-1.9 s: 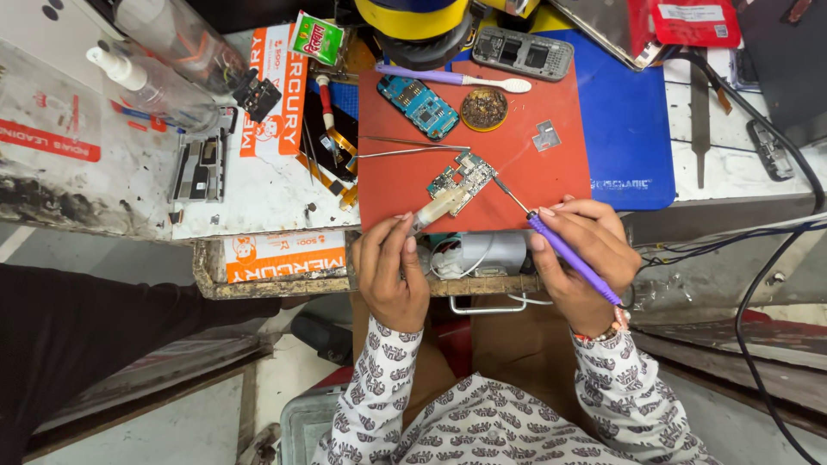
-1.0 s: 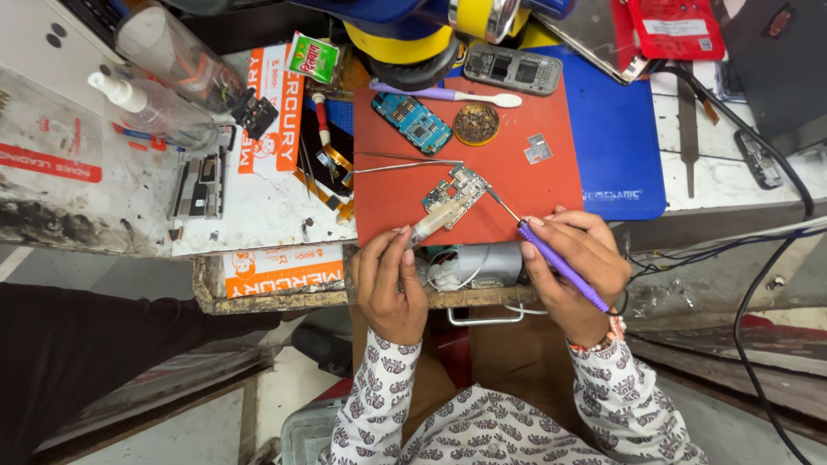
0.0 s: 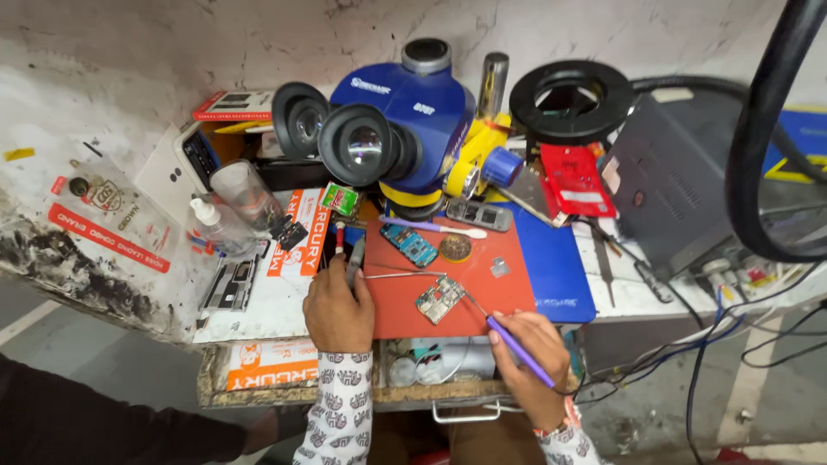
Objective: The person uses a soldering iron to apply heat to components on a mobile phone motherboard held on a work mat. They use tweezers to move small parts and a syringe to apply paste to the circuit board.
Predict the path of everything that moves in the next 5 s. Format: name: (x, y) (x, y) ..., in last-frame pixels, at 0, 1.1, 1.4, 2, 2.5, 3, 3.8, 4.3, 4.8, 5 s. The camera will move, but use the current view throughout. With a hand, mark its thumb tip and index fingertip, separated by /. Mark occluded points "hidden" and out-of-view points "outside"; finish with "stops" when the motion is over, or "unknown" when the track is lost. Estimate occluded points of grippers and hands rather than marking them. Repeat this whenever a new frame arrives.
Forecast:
silver phone motherboard: (439, 298) (428, 283) stops
left hand: (363, 272)/(344, 255) (429, 318)/(406, 287) stops
right hand: (495, 331)/(500, 315) (498, 315)/(504, 303) (496, 314)/(501, 303) (495, 319)/(500, 308) (493, 322)/(498, 310) (496, 318)/(501, 307) (491, 313)/(494, 303) (486, 315)/(490, 302) stops

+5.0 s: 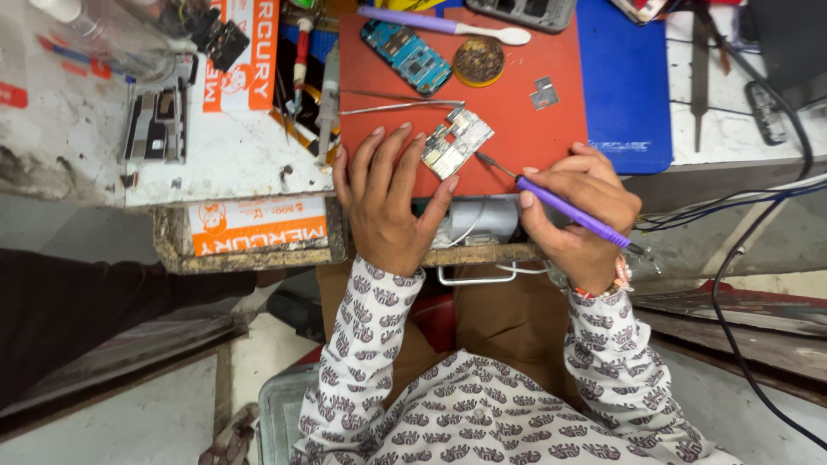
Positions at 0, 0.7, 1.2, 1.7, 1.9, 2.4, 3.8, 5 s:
purple soldering iron: (558, 204) (581, 211) (580, 209) (578, 211) (581, 208) (586, 213) (578, 209) (583, 206)
silver phone motherboard: (456, 142) (478, 149) (475, 148) (474, 151) (474, 150) (470, 150) (465, 138) (466, 140)
left hand: (452, 181)/(420, 138) (473, 185)/(447, 143) (467, 185)/(441, 142) (467, 187)/(438, 144) (466, 189)/(438, 144) (457, 186)/(432, 144) (457, 177)/(428, 131) (458, 181)/(430, 134)
right hand: (523, 191)/(529, 173) (553, 198)/(561, 180) (550, 192)/(556, 181) (546, 194)/(551, 183) (549, 191)/(554, 180) stops

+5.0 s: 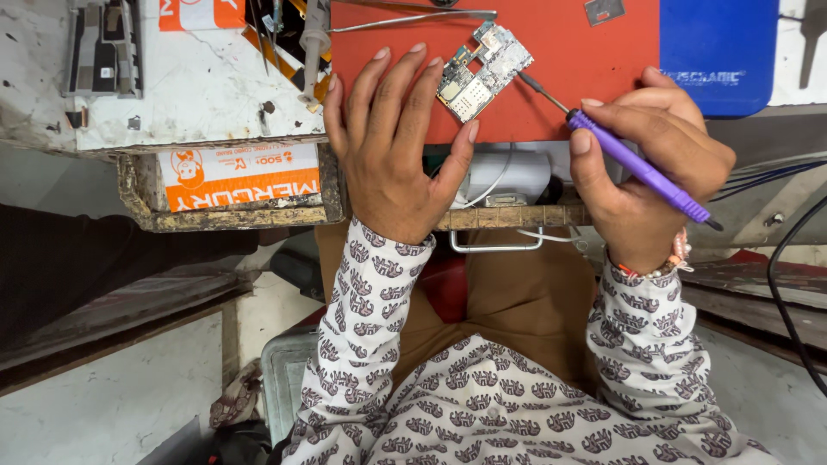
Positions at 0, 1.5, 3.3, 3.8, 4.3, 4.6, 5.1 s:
purple soldering iron: (623, 155) (593, 142) stops
right hand: (579, 128)/(587, 114) (556, 118)/(562, 99) (558, 118)/(563, 94) (556, 119)/(563, 100) (555, 119)/(563, 101) (554, 118)/(562, 99) (557, 119)/(565, 91)

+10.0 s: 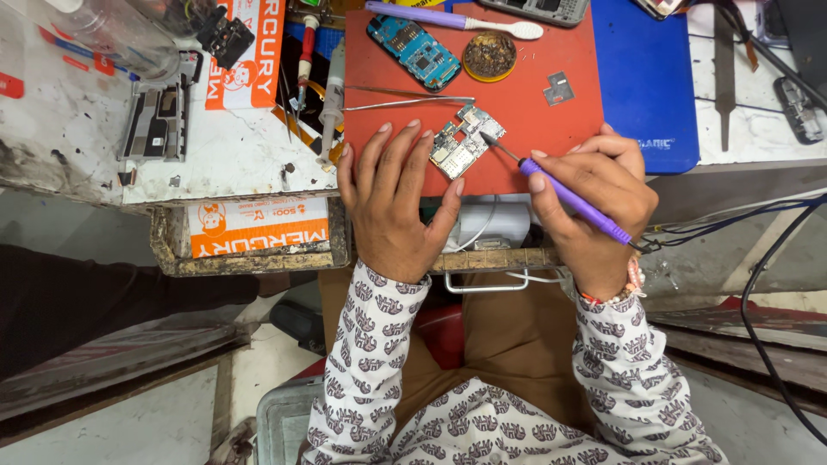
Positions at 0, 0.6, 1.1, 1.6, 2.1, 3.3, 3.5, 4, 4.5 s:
left hand: (458, 183)/(429, 134) (455, 185)/(425, 138) (448, 190)/(417, 147) (452, 193)/(420, 144) (459, 185)/(431, 137) (460, 183)/(431, 134) unknown

